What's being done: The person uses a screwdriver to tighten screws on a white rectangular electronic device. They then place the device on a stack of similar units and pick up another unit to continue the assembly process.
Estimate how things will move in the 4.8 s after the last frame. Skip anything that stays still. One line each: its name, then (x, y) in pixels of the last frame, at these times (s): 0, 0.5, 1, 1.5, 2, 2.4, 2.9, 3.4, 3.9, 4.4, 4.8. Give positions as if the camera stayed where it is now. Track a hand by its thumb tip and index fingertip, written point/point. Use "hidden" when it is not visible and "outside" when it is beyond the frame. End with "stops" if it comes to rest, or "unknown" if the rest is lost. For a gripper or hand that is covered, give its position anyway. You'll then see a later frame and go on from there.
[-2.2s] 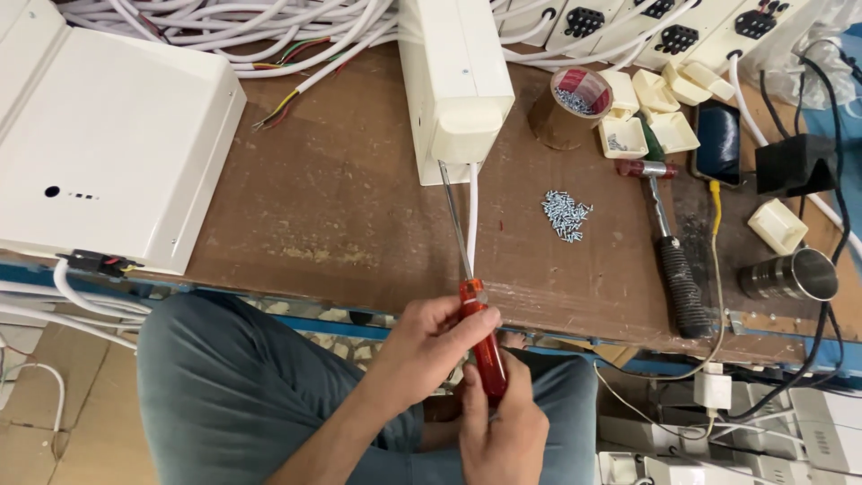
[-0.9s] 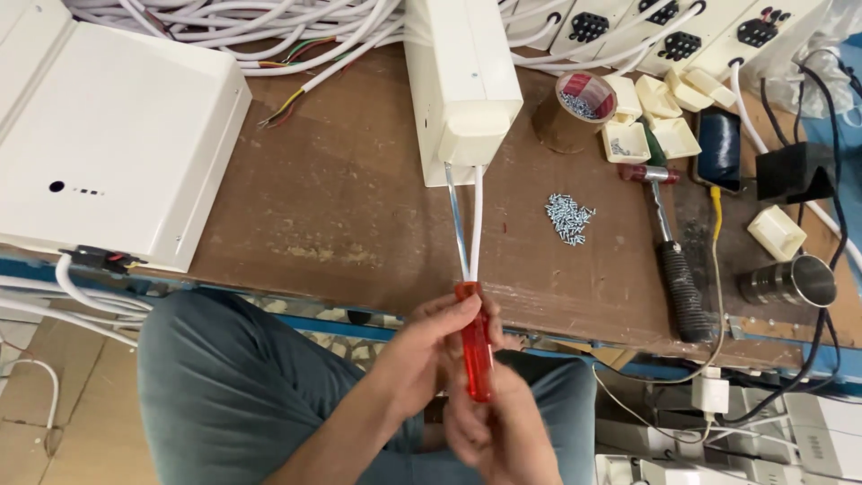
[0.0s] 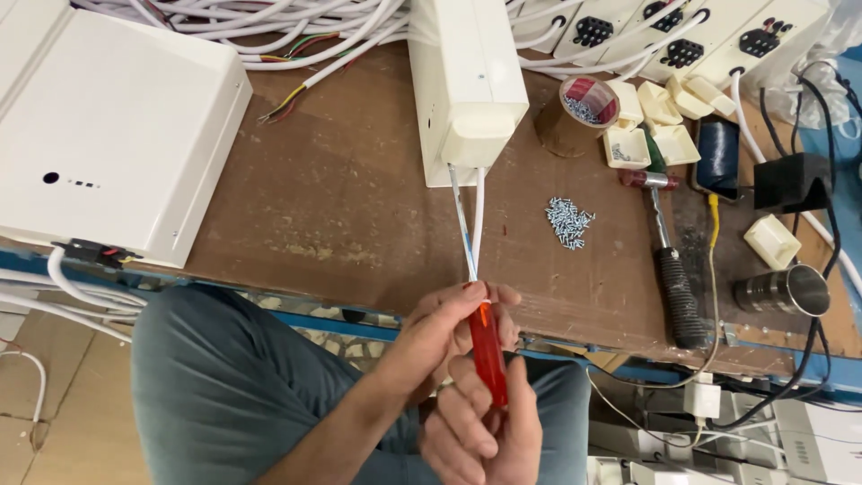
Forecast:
left hand: (475, 286)/(514, 303) (444, 142)/(464, 162) (474, 133)/(482, 159) (462, 133)/(449, 177) (458, 131)/(453, 175) (463, 134)/(455, 179) (463, 138)/(458, 177) (460, 141)/(456, 181) (462, 142)/(454, 186) stops
right hand: (516, 369)/(462, 397) (451, 355)/(453, 368) (494, 311)/(468, 301) (481, 327)/(486, 290) (461, 337)/(493, 296) (477, 332)/(489, 302) (468, 337)/(490, 299) (482, 344)/(495, 303) (464, 339)/(494, 303) (469, 345)/(481, 310) (475, 328)/(472, 310)

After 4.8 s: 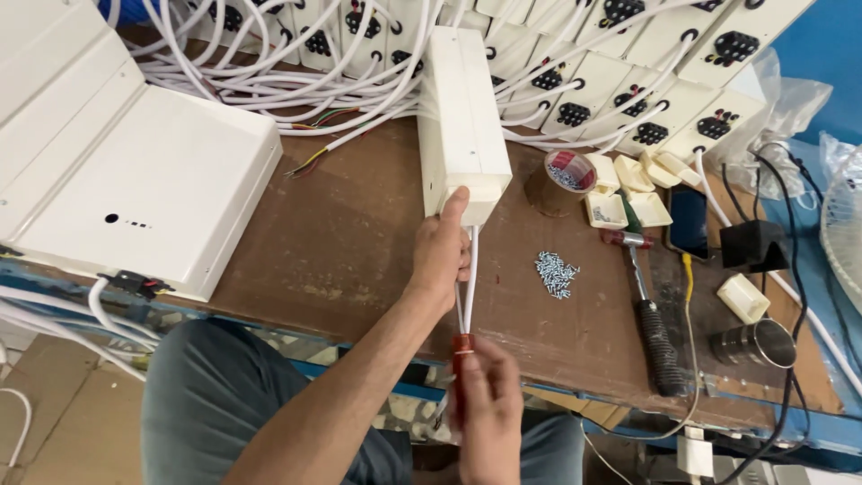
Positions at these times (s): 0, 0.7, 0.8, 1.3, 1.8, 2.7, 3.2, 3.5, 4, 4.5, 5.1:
red-handled screwdriver: (462, 339) (464, 338) (462, 342) (458, 355) (455, 385) (593, 323) (633, 289) (637, 292) (640, 304) stops
small silver screw: hidden (447, 223) (450, 227) (448, 230) (437, 260) hidden hidden hidden (365, 217) stops
left hand: (462, 195)/(455, 235) (460, 261)/(466, 275) (456, 264)/(467, 274) (446, 271)/(467, 275) (432, 254)/(447, 260) (353, 221)/(370, 226) (361, 225)/(375, 232) (354, 224)/(370, 228) (617, 220)/(619, 217) (614, 213)/(608, 215) (617, 201)/(621, 194)
right hand: (472, 360)/(469, 344) (467, 361)/(479, 351) (459, 366)/(476, 352) (465, 380)/(462, 356) (464, 419)/(461, 391) (581, 350)/(592, 336) (613, 309)/(625, 307) (618, 313)/(630, 309) (617, 322)/(635, 319) stops

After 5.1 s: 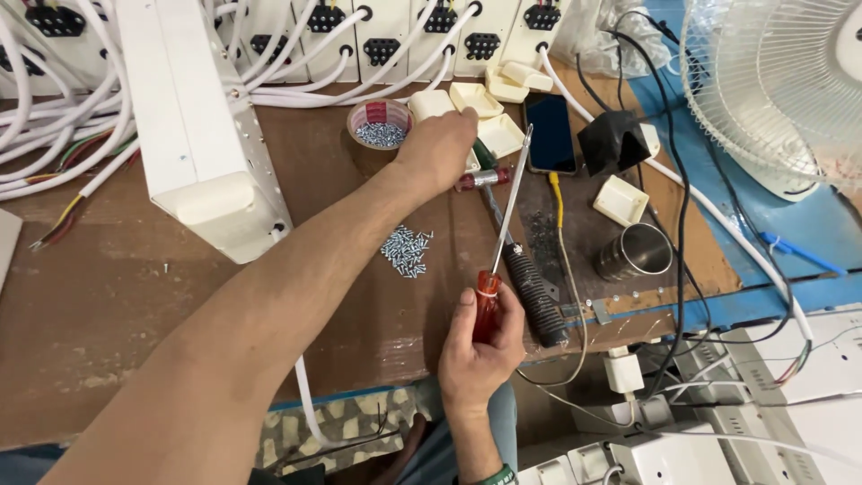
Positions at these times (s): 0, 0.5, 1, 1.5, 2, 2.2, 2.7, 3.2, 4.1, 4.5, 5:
red-handled screwdriver: (493, 265) (475, 263) (343, 379) (309, 412) (293, 421) (298, 421) (272, 410) (257, 379) (263, 372) (263, 370) (257, 376)
small silver screw: hidden (345, 329) (237, 303) (237, 300) (237, 303) (242, 306) (259, 259) (255, 230) (214, 243) stops
left hand: (456, 141)/(460, 131) (321, 337)/(340, 326) (182, 323)/(206, 314) (183, 313)/(200, 300) (182, 311)/(199, 301) (191, 313)/(207, 299) (215, 273)/(240, 272) (202, 247)/(229, 243) (237, 284)/(260, 283) (232, 285)/(255, 285) (232, 287)/(254, 289)
right hand: (470, 295)/(492, 282) (458, 294)/(479, 280) (345, 418)/(358, 384) (313, 458)/(329, 415) (298, 461)/(315, 417) (305, 460)/(318, 413) (278, 435)/(264, 423) (260, 399)/(235, 390) (259, 406)/(255, 393) (291, 402)/(248, 423) (273, 414)/(238, 438)

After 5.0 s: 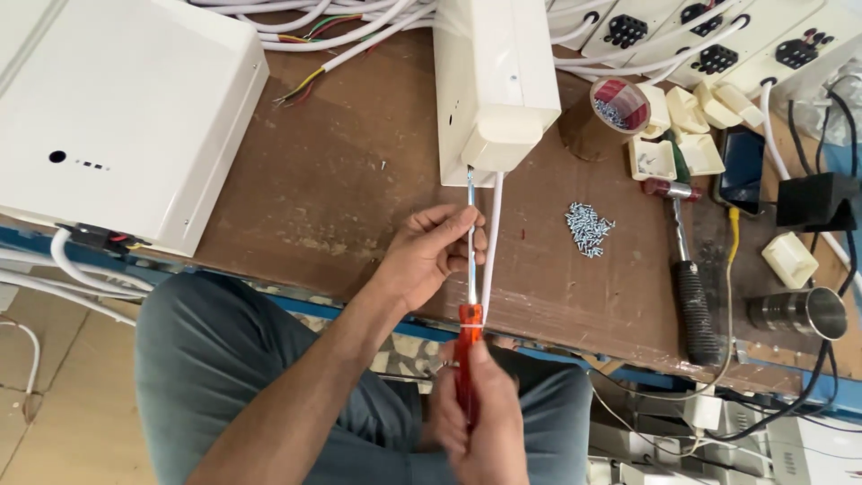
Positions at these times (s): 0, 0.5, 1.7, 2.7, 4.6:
red-handled screwdriver: (471, 304) (472, 308) (499, 309) (494, 304) (485, 314)
left hand: (468, 214)/(481, 223) (468, 213)/(479, 225) (452, 443)/(465, 428) (480, 219)/(503, 236) (477, 227)/(491, 252)
right hand: (485, 345)/(442, 354) (493, 328)/(463, 338) (533, 321)/(498, 318) (500, 327)/(477, 321) unknown

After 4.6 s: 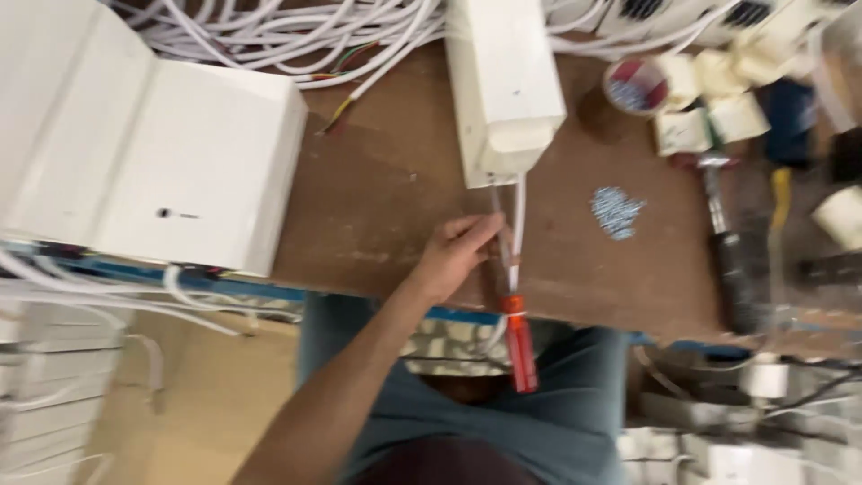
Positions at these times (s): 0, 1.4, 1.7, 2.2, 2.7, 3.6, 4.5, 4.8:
red-handled screwdriver: (512, 296) (512, 288) (510, 284) (498, 284) stops
left hand: (495, 218)/(512, 239) (497, 204)/(507, 221) (494, 199)/(507, 221) (490, 202)/(500, 223) (497, 198)/(504, 222) (478, 185)/(495, 200) stops

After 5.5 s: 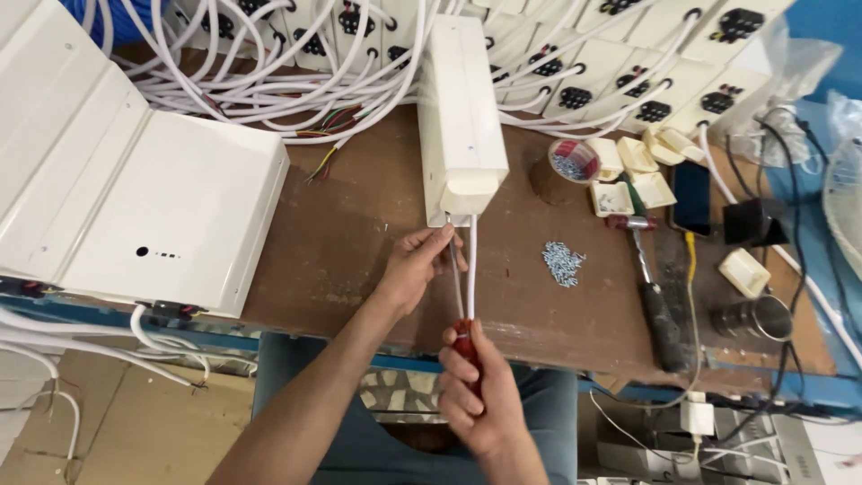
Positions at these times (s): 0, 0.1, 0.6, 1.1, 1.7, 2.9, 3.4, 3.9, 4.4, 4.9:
red-handled screwdriver: (462, 322) (466, 327) (417, 324) (419, 316) (421, 322) (512, 312) (527, 302) stops
left hand: (444, 232)/(457, 245) (443, 232)/(457, 241) (418, 233)/(431, 262) (414, 228)/(430, 260) (417, 231)/(433, 262) (497, 205)/(513, 232) (503, 215)/(527, 237) (496, 216)/(512, 231) (502, 216)/(515, 236) (501, 211)/(513, 226)
right hand: (479, 327)/(452, 341) (485, 326)/(457, 346) (467, 302)/(472, 304) (478, 195)/(452, 222) (455, 235)/(453, 245) (527, 331)/(504, 315) (527, 322)/(519, 309) (541, 310)/(513, 292) (541, 326)/(531, 303) (540, 329)/(519, 308)

